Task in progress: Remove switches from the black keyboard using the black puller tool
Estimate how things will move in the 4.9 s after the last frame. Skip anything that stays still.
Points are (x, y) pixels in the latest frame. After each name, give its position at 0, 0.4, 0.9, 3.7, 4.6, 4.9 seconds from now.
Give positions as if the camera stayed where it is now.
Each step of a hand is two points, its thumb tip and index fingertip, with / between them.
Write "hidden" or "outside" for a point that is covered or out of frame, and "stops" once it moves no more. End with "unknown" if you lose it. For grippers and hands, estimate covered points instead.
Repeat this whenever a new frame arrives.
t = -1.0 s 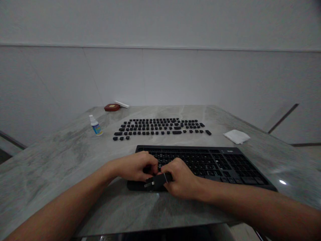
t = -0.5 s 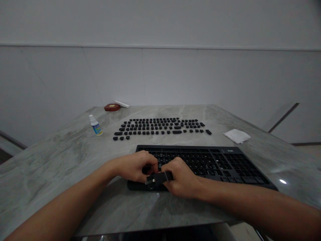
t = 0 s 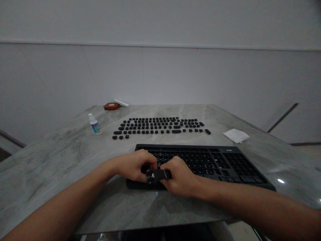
black puller tool: (160, 175) (161, 173) (167, 167) (289, 236) (175, 207) (169, 193)
small black keycap: hidden hidden hidden (140, 146) (136, 136) (136, 136)
left hand: (150, 180)/(152, 176) (150, 181)/(151, 176) (150, 181)/(153, 177) (147, 145)/(143, 148) (155, 178)/(155, 178) (154, 172)/(157, 177)
right hand: (162, 179)/(169, 183) (161, 177)/(171, 182) (164, 174)/(175, 179) (199, 189)/(233, 204) (166, 183)/(172, 182) (165, 179)/(174, 180)

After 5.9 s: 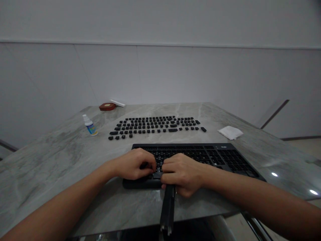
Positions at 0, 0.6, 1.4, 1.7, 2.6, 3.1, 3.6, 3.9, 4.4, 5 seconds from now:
black puller tool: (169, 203) (163, 197) (165, 157) (164, 158) (161, 174) (164, 196) (164, 204) (163, 197) (170, 197) (177, 186)
left hand: (152, 171)/(153, 175) (152, 170)/(155, 172) (156, 181)/(155, 174) (156, 180)/(152, 175) (156, 178)/(148, 176) (154, 179)/(154, 175) (155, 181)/(152, 174) (154, 180)/(152, 174) (156, 178)/(151, 171) (158, 180)/(159, 173)
right hand: (165, 187)/(168, 184) (168, 188)/(172, 187) (161, 173)/(172, 173) (162, 172)/(170, 174) (165, 178)/(172, 180) (168, 187)/(168, 185) (166, 189)/(169, 186) (167, 187)/(167, 186) (170, 187)/(169, 187) (166, 175)/(180, 179)

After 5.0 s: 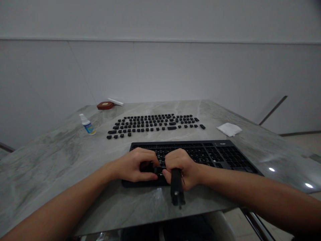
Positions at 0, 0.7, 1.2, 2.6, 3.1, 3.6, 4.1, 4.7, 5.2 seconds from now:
black puller tool: (177, 183) (166, 193) (194, 134) (206, 191) (199, 178) (193, 161) (190, 164) stops
black spacebar keycap: (160, 171) (159, 171) (171, 172) (171, 172) (172, 173) (153, 141) (142, 135) stops
left hand: (157, 178)/(158, 171) (157, 180)/(157, 171) (158, 175)/(154, 173) (158, 173)/(149, 173) (159, 175)/(153, 173) (145, 145)/(141, 143) (136, 137)/(136, 135) (135, 136)/(135, 133) (133, 136)/(132, 131)
right hand: (165, 173)/(179, 177) (165, 179)/(173, 183) (178, 138)/(190, 146) (195, 178)/(202, 172) (198, 169)/(201, 165) (189, 160)/(197, 157) (188, 163)/(195, 160) stops

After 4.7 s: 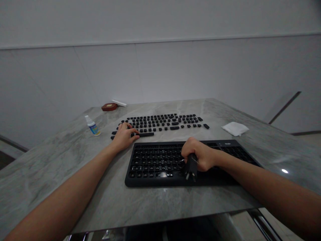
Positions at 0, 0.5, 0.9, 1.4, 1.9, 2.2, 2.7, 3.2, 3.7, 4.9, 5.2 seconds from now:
black puller tool: (192, 165) (192, 166) (192, 166) (192, 166) (192, 165) (191, 165) (191, 166) (191, 179) (185, 156) (198, 188) (197, 213)
left hand: (138, 136)/(138, 134) (136, 136)/(135, 132) (132, 137)/(132, 134) (131, 137)/(130, 136) (131, 137)/(131, 138) (131, 137)/(130, 138) (138, 136)/(139, 137) (140, 136)/(141, 137) (155, 173)/(160, 179) (161, 188)/(164, 178) (160, 186)/(159, 180)
right hand: (191, 163)/(198, 161) (190, 164)/(198, 161) (191, 164)/(197, 161) (189, 163)/(197, 160) (190, 163)/(197, 160) (190, 163)/(197, 160) (190, 164)/(197, 160) (190, 170)/(196, 167) (182, 165)/(194, 163) (201, 177)/(201, 174) (198, 194)/(201, 189)

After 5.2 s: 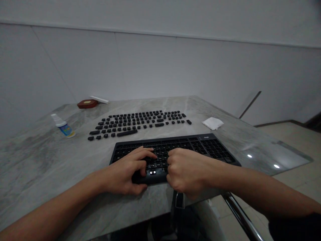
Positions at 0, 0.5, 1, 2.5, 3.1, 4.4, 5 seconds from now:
black puller tool: (178, 206) (178, 225) (184, 189) (169, 155) (168, 164) (158, 157) (162, 154)
black keyboard: (167, 156) (167, 156) (167, 156) (167, 156) (162, 157) (160, 147) (158, 146)
left hand: (142, 186)/(141, 179) (140, 185)/(141, 179) (142, 185)/(141, 178) (127, 169)/(112, 174) (124, 167)/(109, 171) (149, 198)/(165, 171) (152, 191)/(166, 169)
right hand: (179, 188)/(181, 183) (175, 203)/(182, 199) (182, 174)/(183, 170) (176, 162)/(180, 159) (173, 166)/(179, 164) (166, 163)/(171, 163) (161, 160)/(170, 161)

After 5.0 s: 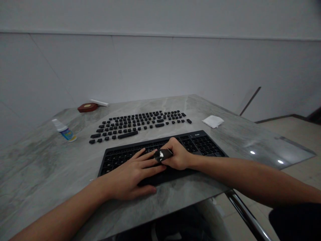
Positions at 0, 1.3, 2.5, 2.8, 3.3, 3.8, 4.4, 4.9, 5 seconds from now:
black puller tool: (164, 155) (173, 131) stops
black keyboard: (159, 147) (167, 160) stops
black spacebar keycap: (128, 135) hidden (134, 132) (132, 133) (129, 134) stops
left hand: (155, 191)/(168, 169) (145, 132)/(146, 134) (140, 131)/(141, 130) (132, 130)/(136, 132) (126, 134)/(128, 134) (129, 134)/(131, 134) (123, 132)/(125, 134) (124, 134)/(125, 136) (124, 134)/(125, 137)
right hand: (162, 161)/(172, 161) (164, 140)/(173, 144) stops

